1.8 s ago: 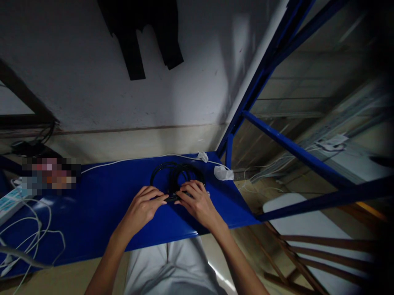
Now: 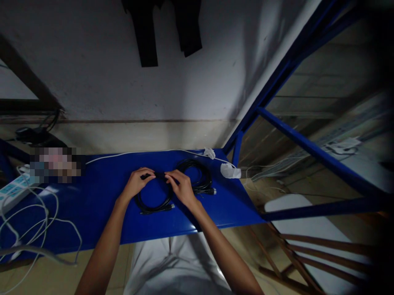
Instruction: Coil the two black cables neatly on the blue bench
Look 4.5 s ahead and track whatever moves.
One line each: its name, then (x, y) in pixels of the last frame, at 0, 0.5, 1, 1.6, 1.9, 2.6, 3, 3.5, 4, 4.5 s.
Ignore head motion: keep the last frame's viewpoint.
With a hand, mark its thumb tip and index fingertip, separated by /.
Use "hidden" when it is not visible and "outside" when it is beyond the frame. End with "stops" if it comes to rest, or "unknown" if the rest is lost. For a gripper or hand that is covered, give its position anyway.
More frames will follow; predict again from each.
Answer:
left hand: (156, 176)/(156, 176) (154, 172)/(154, 171) (152, 173)/(154, 172) (152, 173)/(151, 172) (152, 173)/(150, 167) (129, 166)/(127, 163) (120, 170)/(121, 165) (125, 180)/(128, 171) (165, 165)/(168, 158) (139, 177)/(136, 170)
right hand: (167, 176)/(163, 175) (154, 171)/(150, 169) (151, 175)/(149, 170) (154, 175)/(149, 171) (154, 176)/(149, 172) (159, 180)/(153, 175) (191, 194)/(190, 183) (198, 191)/(194, 186) (205, 190)/(201, 185) (207, 194)/(199, 189)

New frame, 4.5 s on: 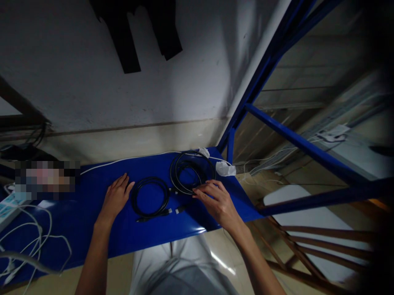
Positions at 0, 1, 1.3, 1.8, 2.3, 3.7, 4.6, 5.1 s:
coiled black cable: (190, 173) (180, 189) (159, 195) (140, 204) (139, 212) stops
left hand: (133, 184)/(131, 177) (173, 215)/(179, 213) (151, 221)/(157, 220) (114, 210)/(108, 207) (140, 198)/(148, 184) (145, 194)/(149, 192) (148, 194)/(151, 191) (147, 197)/(153, 195)
right hand: (200, 196)/(192, 192) (187, 215)/(181, 212) (168, 222)/(162, 218) (148, 231)/(145, 226) (144, 240)/(144, 237) (145, 241)/(146, 237) stops

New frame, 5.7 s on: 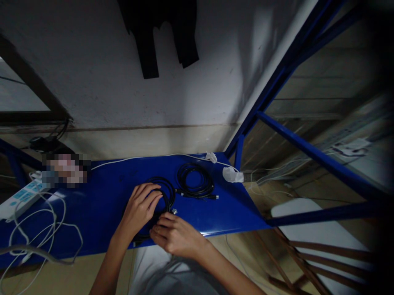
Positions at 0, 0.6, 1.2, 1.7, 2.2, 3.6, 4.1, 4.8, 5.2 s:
coiled black cable: hidden hidden hidden hidden (156, 199) (149, 195) stops
coiled black cable: (151, 207) (153, 205) (161, 198) (159, 194) (156, 196) (149, 191) stops
coiled black cable: (195, 179) (195, 179) (195, 179) (195, 179) (195, 179) (194, 182) (192, 189) stops
left hand: (158, 197)/(163, 195) (150, 208)/(150, 213) (120, 179)/(120, 179) (155, 212)/(154, 197) (157, 217)/(159, 210) (158, 216)/(161, 205) (187, 210)/(191, 200) (185, 208)/(193, 202) (179, 205)/(193, 202)
right hand: (153, 238)/(156, 236) (157, 234)/(157, 230) (168, 223)/(163, 217) (165, 216)/(159, 211) (165, 214)/(161, 200) (194, 200)/(193, 195) (189, 212)/(188, 204) (199, 211)/(197, 201) (198, 210)/(197, 201)

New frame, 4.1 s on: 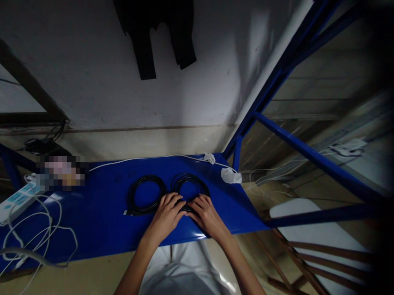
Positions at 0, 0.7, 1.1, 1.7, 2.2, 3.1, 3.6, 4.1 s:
coiled black cable: (190, 191) (190, 191) (190, 190) (189, 193) (189, 191) (188, 187) (191, 177) (196, 175)
left hand: (186, 212)/(189, 201) (183, 210)/(191, 203) (177, 207)/(191, 203) (187, 214)/(188, 199) (180, 181)/(178, 177) (180, 176)/(180, 169) (181, 192)/(181, 187) (186, 205)/(170, 190)
right hand: (187, 214)/(186, 205) (197, 212)/(196, 202) (196, 211)/(195, 203) (197, 204)/(200, 190) (201, 187)/(203, 184) (194, 173)/(191, 172) (206, 161)/(203, 166) (212, 158)/(209, 163)

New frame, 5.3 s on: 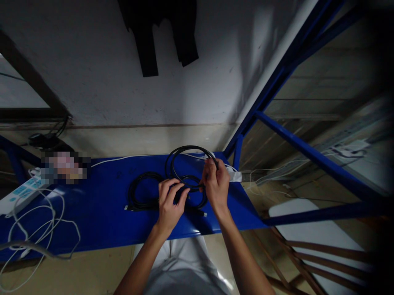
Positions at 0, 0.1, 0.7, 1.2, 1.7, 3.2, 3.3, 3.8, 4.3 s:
coiled black cable: (191, 169) (191, 169) (190, 171) (200, 171) (193, 171) (145, 187) stops
left hand: (186, 189)/(185, 185) (185, 189)/(185, 186) (161, 181)/(163, 184) (120, 171)/(120, 172) (142, 187)/(140, 177) (142, 199)/(137, 194) (142, 203)/(138, 195) (138, 208)/(137, 210) (171, 212)/(174, 203)
right hand: (210, 158)/(205, 163) (210, 158)/(205, 163) (209, 161)/(204, 165) (221, 162)/(216, 165) (214, 159)/(208, 164) (184, 212)/(184, 198) (187, 212)/(186, 204) (187, 210)/(183, 204) (191, 211)/(186, 207)

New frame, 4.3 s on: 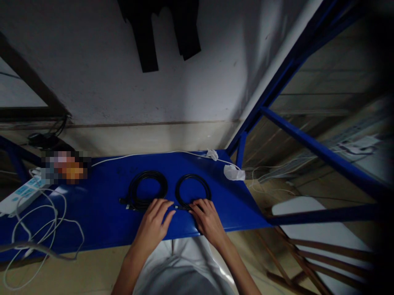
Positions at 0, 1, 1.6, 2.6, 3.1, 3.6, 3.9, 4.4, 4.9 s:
left hand: (173, 212)/(176, 203) (190, 214)/(196, 204) (189, 211)/(192, 207) (189, 213)/(197, 209) (189, 217)/(199, 209) (190, 213)/(190, 207) (191, 215)/(191, 213) (190, 220)/(196, 218) (187, 220)/(195, 217)
right hand: (193, 211)/(188, 206) (201, 216)/(191, 210) (201, 215)/(192, 209) (203, 213)/(195, 205) (203, 213)/(195, 205) (204, 212)/(195, 205) (204, 212)/(196, 205) (203, 211)/(195, 204) (201, 211)/(194, 204)

